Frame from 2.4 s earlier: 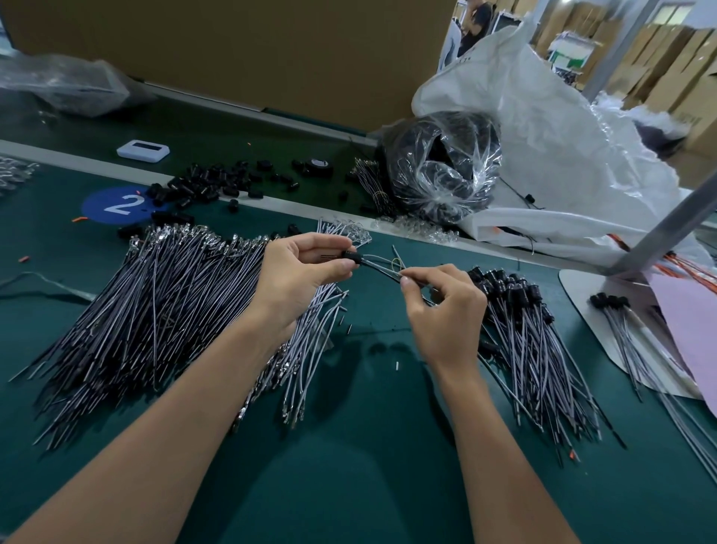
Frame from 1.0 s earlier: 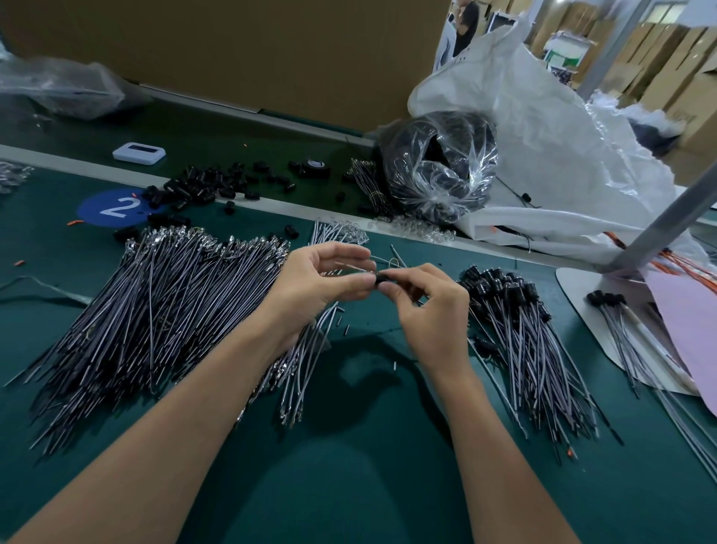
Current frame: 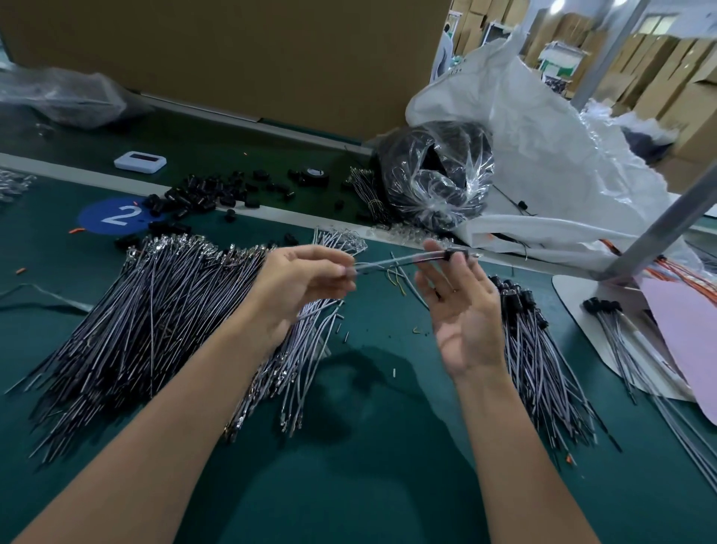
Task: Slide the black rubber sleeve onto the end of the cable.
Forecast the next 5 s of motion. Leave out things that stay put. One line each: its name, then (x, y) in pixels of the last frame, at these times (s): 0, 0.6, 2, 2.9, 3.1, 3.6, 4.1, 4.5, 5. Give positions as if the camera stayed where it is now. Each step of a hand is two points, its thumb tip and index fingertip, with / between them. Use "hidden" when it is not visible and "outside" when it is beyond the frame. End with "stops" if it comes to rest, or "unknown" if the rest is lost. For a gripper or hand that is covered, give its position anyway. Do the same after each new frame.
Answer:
black rubber sleeve: (456, 255) (368, 258) (366, 271) (359, 274) (359, 276) (361, 276) (359, 278) (355, 278) (365, 277)
pair of thin cables: (401, 261) (394, 316) (385, 314) (381, 316) (381, 317) (382, 317) (380, 318) (376, 318) (384, 315)
left hand: (342, 272)/(353, 264) (370, 267)/(376, 261) (356, 251)/(366, 243) (358, 257)/(345, 249) (357, 258)/(353, 243) (351, 255)/(353, 250) (355, 256)/(355, 251) (353, 258)/(353, 254) (366, 266)/(356, 267)
right hand: (448, 258)/(439, 252) (376, 285)/(370, 275) (372, 288)/(364, 286) (361, 293)/(363, 283) (362, 294)/(362, 285) (363, 294)/(364, 285) (362, 297)/(362, 288) (360, 295)/(358, 291) (366, 287)/(363, 281)

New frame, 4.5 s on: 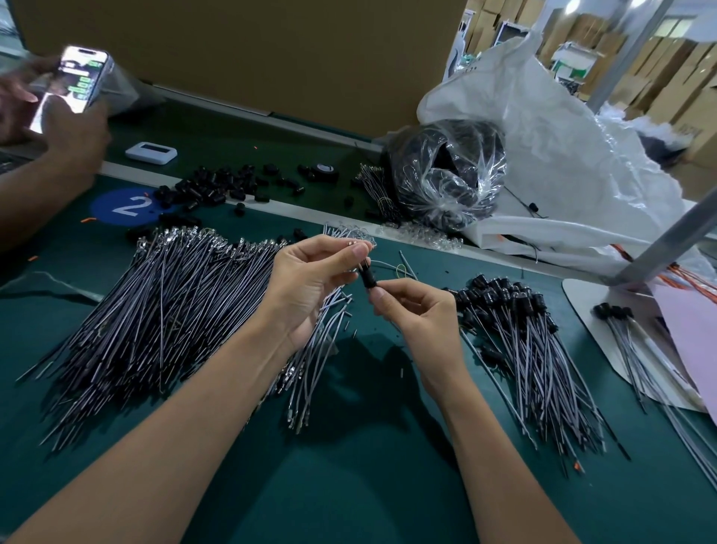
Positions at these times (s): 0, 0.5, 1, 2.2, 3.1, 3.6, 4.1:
black rubber sleeve: (366, 276) (376, 275) (375, 257) (371, 240) (374, 275) (374, 275) (384, 286)
pair of thin cables: (387, 316) (394, 314) (390, 305) (372, 291) (338, 321) (346, 327) (350, 332)
small metal spring: hidden hidden hidden hidden hidden (385, 221) (396, 276)
left hand: (366, 255)/(365, 252) (379, 264)/(368, 264) (390, 266)/(380, 237) (387, 259)/(382, 235) (382, 291)/(380, 284) (384, 294)/(382, 282) (390, 308)/(390, 292)
right hand: (370, 293)/(368, 288) (377, 285)/(374, 279) (381, 285)/(375, 284) (360, 291)/(365, 297) (383, 239)/(371, 235) (386, 228)/(384, 219) (398, 277)/(398, 271)

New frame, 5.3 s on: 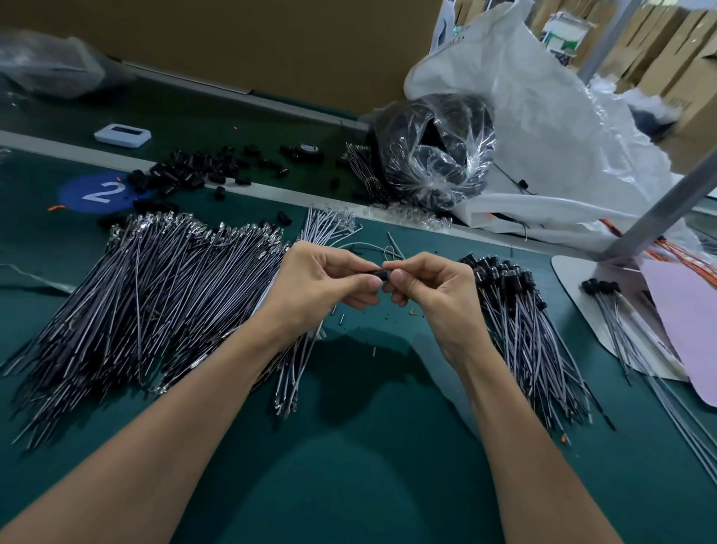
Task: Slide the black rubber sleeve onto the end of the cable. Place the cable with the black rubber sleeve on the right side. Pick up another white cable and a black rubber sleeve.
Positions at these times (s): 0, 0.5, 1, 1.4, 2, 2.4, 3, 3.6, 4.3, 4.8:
black rubber sleeve: (380, 275) (384, 265) (605, 275) (598, 279) (591, 284) stops
pair of thin cables: (325, 301) (326, 289) (618, 354) (616, 344) (614, 332) stops
thin white cable: hidden hidden hidden hidden hidden hidden (380, 342) (344, 312) (379, 281) (353, 270)
thin dark cable: hidden hidden hidden hidden hidden hidden hidden (284, 213) (343, 255) (346, 271)
curved white cable with metal tip: hidden hidden hidden hidden (302, 359) (317, 352) (376, 345) (343, 372) stops
white cable with metal tip: hidden hidden hidden hidden hidden hidden (388, 351) (346, 315) (403, 319) (403, 319)
left hand: (380, 284)/(384, 270) (382, 268)/(388, 262) (313, 198)/(349, 230) (302, 194)/(339, 225) (264, 185)/(302, 212) (261, 171)/(293, 197) (242, 270)/(232, 262) (283, 220)/(291, 211) (347, 241)/(351, 238) (364, 267)/(376, 252)
right hand: (388, 275)/(385, 270) (387, 261)/(382, 261) (612, 243)/(598, 255) (551, 284)/(546, 282) (308, 317)/(323, 329) (312, 311)/(331, 323) (343, 309)/(350, 299) (351, 302)/(360, 308) (387, 282)/(388, 286) (367, 268)/(359, 258)

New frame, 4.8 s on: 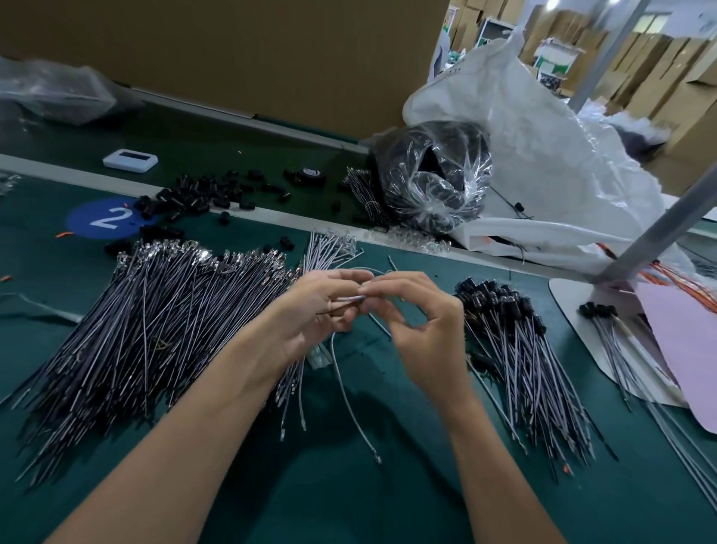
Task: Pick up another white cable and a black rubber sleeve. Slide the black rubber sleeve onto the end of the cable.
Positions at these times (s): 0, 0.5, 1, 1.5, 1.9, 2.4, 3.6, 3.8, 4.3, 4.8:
black rubber sleeve: (286, 242) (286, 242) (286, 242) (294, 252) (298, 259) (353, 262) (376, 284) (385, 286) (357, 270) (371, 282)
thin white cable: (356, 298) (395, 280) (395, 284) (403, 290) (402, 291) (399, 277) (398, 288) (401, 292) (387, 298) (390, 300)
thin dark cable: (350, 299) (389, 277) (393, 285) (402, 292) (401, 293) (397, 277) (397, 289) (401, 294) (386, 295) (389, 298)
left hand: (366, 295)/(379, 280) (360, 276)/(383, 262) (379, 278)/(379, 262) (279, 229)/(289, 233) (283, 248)/(303, 256) (342, 263)/(356, 260) (366, 288)/(380, 280) (376, 284)/(387, 280) (346, 270)/(355, 257) (358, 277)/(359, 255)
right hand: (370, 297)/(363, 288) (401, 283)/(397, 282) (403, 287)/(397, 284) (408, 297)/(403, 292) (409, 296)/(404, 292) (409, 285)/(404, 281) (403, 288)/(399, 283) (398, 290)/(394, 284) (390, 295)/(385, 296) (390, 294)/(386, 293)

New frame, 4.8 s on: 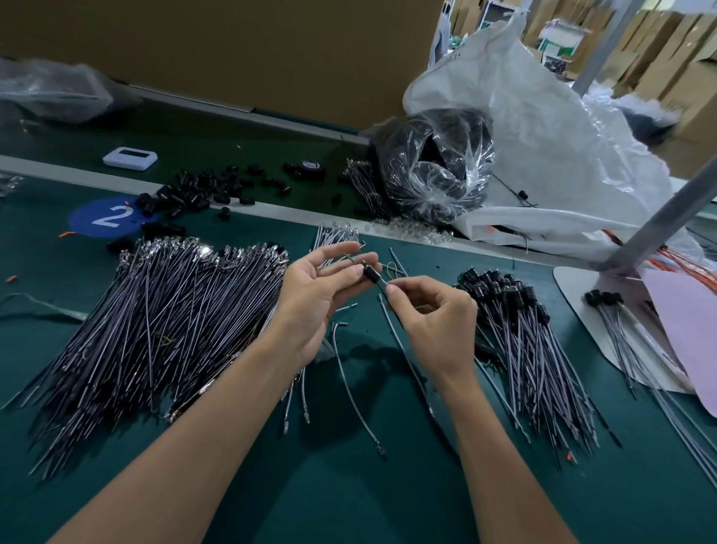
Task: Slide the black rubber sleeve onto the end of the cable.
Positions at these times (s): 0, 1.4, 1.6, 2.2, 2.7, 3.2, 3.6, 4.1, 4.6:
black rubber sleeve: (371, 274) (390, 265) (371, 258) (374, 271) (369, 270) stops
thin white cable: (391, 292) (395, 333) (382, 332) (382, 329) (379, 322) (383, 328) (383, 329) (381, 329) (386, 323)
thin dark cable: (390, 289) (397, 333) (388, 332) (393, 333) (387, 319) stops
left hand: (359, 270)/(359, 247) (378, 260)/(388, 256) (379, 271)/(384, 255) (375, 258)/(375, 246) (365, 253)/(367, 240) (367, 257)/(366, 243) (366, 255)/(366, 244) (362, 258)/(367, 244) (368, 260)/(369, 253)
right hand: (391, 285)/(386, 284) (388, 279)/(390, 271) (369, 291)/(371, 280) (367, 292)/(362, 289) (368, 287)/(360, 286) stops

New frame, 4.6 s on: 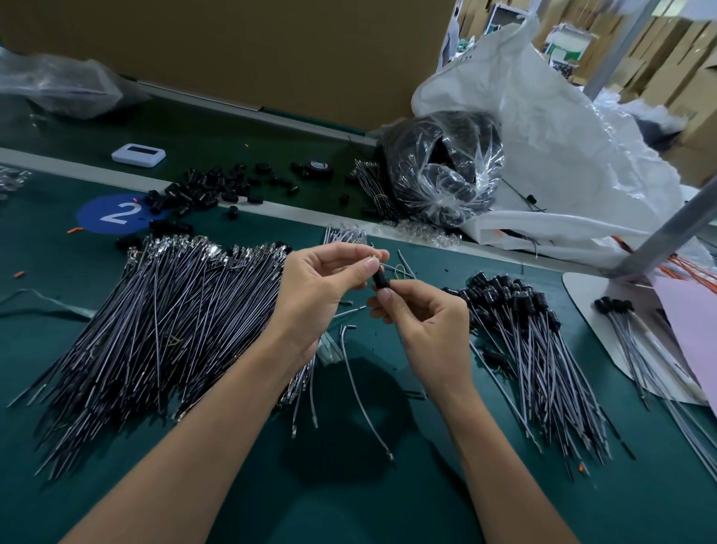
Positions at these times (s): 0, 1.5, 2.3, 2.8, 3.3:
black rubber sleeve: (380, 278) (384, 288) (387, 283) (390, 292) (395, 299)
thin white cable: (397, 328) (340, 358) (339, 352) (333, 354) (333, 360)
thin dark cable: (399, 323) (349, 359) (346, 354) (341, 361) (338, 366)
small metal spring: hidden hidden (404, 270) (403, 285) (403, 293)
left hand: (380, 263)/(382, 255) (390, 304)/(390, 292) (392, 300)/(392, 287) (393, 311)/(393, 294) (393, 315)/(398, 298)
right hand: (379, 292)/(374, 285) (459, 235)/(447, 232) (408, 272)/(404, 265) (409, 283)/(408, 285) (405, 291)/(402, 291)

